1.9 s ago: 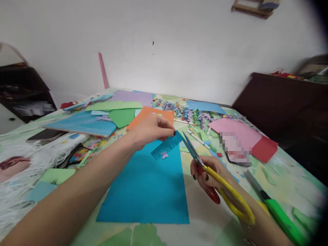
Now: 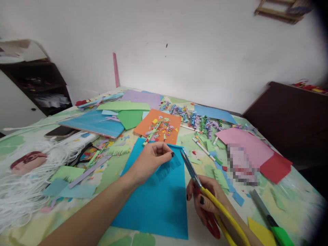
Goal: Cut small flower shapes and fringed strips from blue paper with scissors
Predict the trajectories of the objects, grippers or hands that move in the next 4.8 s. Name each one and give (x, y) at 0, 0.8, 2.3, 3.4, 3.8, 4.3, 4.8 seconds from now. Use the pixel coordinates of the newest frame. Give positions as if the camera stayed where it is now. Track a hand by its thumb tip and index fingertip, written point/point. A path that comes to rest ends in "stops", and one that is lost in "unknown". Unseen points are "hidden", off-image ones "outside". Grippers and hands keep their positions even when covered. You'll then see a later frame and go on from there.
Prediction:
yellow-handled scissors: (202, 189) (199, 196) (198, 195) stops
right hand: (196, 196)/(191, 195) (194, 212)/(192, 203) (189, 210)/(195, 203) (186, 210)/(196, 203) (184, 207)/(196, 202) (184, 206)/(197, 201) (183, 204)/(198, 201)

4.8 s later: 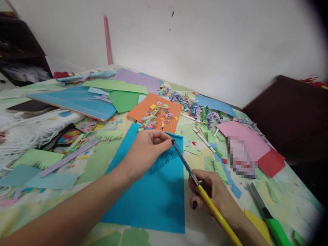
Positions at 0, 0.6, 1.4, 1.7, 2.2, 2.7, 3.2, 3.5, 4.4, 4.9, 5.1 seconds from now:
right hand: (185, 201)/(200, 196) (183, 202)/(199, 195) (193, 205)/(200, 196) (190, 208)/(200, 198) (187, 207)/(201, 197) (187, 205)/(200, 196) (188, 205)/(201, 196) (187, 206)/(201, 196) (185, 202)/(199, 195) stops

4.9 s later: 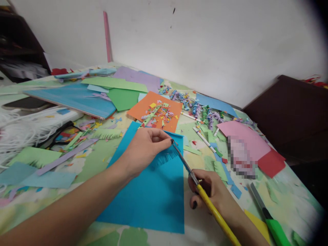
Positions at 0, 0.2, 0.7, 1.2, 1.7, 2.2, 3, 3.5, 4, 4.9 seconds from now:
right hand: (184, 203)/(199, 195) (183, 202)/(199, 194) (182, 206)/(198, 194) (193, 207)/(202, 197) (192, 209)/(201, 198) (193, 208)/(202, 198) (188, 206)/(202, 197) (186, 204)/(201, 195) (185, 203)/(201, 195) (183, 204)/(201, 194)

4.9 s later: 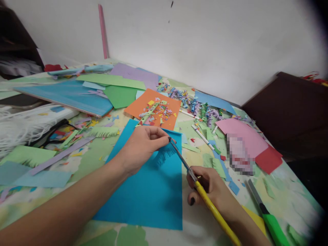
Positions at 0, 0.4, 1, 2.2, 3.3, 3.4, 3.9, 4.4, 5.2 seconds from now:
right hand: (181, 201)/(199, 191) (181, 201)/(198, 192) (183, 200)/(199, 192) (187, 203)/(201, 194) (186, 202)/(200, 193) (186, 201)/(200, 193) (185, 200)/(200, 192) (185, 199)/(201, 192) (182, 196)/(200, 191)

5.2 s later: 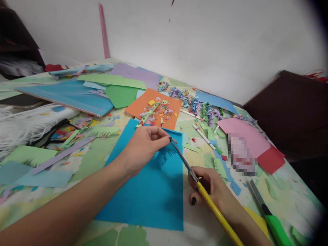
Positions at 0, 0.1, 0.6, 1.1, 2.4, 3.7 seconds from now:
yellow-handled scissors: (199, 184) (199, 184) (198, 184) (198, 184) (204, 184) (213, 192)
fringed blue paper strip: (166, 154) (166, 154) (166, 154) (166, 153) (167, 153) (175, 161)
left hand: (173, 139)/(171, 141) (173, 139)/(171, 141) (173, 139)/(171, 141) (173, 139)/(171, 141) (173, 138)/(170, 140) (183, 145)/(177, 149)
right hand: (183, 197)/(201, 191) (183, 196)/(201, 191) (183, 196)/(200, 191) (183, 196)/(199, 191) (192, 203)/(204, 192) (210, 210)/(196, 200)

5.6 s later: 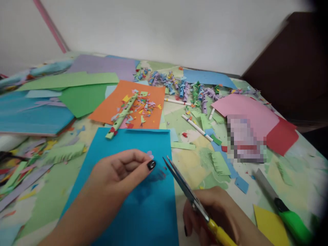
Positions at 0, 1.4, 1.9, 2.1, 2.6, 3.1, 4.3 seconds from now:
yellow-handled scissors: hidden (205, 233) (205, 227) (204, 226) (204, 224) stops
fringed blue paper strip: (150, 180) (144, 194) (145, 193) stops

